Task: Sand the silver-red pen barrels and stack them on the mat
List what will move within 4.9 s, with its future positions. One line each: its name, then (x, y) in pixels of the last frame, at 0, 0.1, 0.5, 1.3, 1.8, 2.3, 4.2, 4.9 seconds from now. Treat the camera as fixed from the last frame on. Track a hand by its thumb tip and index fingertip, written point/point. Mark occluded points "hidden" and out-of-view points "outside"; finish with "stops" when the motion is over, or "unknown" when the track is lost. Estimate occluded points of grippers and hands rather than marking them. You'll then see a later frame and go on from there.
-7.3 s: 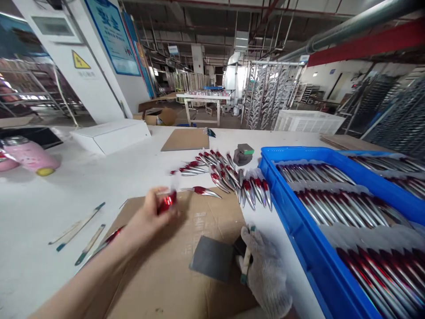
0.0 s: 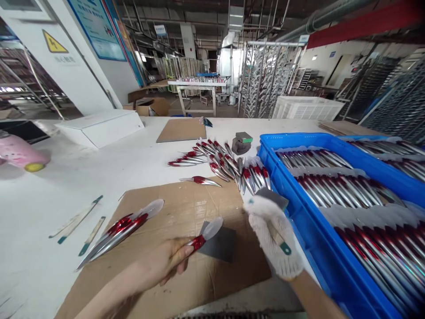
teal-tipped wooden sanding stick: hidden (248, 242) (229, 240) (229, 241) (229, 243) (229, 243) (222, 224) (218, 233)
left hand: (198, 244)/(187, 265) (198, 243)/(189, 263) (199, 244)/(189, 263) (197, 247)/(189, 263) (197, 248)/(190, 263) (197, 248)/(194, 260) unknown

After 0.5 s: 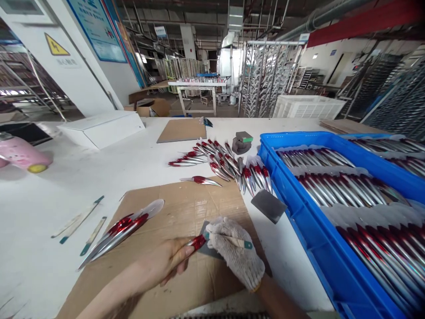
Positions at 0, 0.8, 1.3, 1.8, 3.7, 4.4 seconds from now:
teal-tipped wooden sanding stick: (229, 239) (229, 241) (229, 243) (229, 243) (222, 224) (218, 232)
right hand: (215, 237)/(210, 235) (218, 234)/(210, 226) (219, 234)/(211, 228) (220, 234)/(209, 233) (213, 235)/(207, 232) (213, 230)/(207, 230)

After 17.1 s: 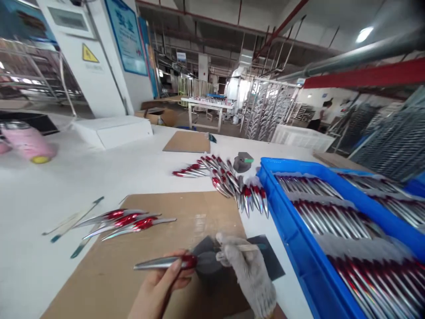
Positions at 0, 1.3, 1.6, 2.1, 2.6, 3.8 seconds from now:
silver-red pen barrel: hidden (163, 279) (162, 280) (159, 283) (160, 284) (173, 302)
teal-tipped wooden sanding stick: (244, 248) (214, 249) (215, 253) (216, 252) (216, 250) (228, 265)
right hand: (228, 247)/(220, 238) (203, 252)/(195, 258) (204, 259)/(198, 250) (206, 259)/(198, 254) (209, 255)/(199, 256) (216, 265)/(210, 254)

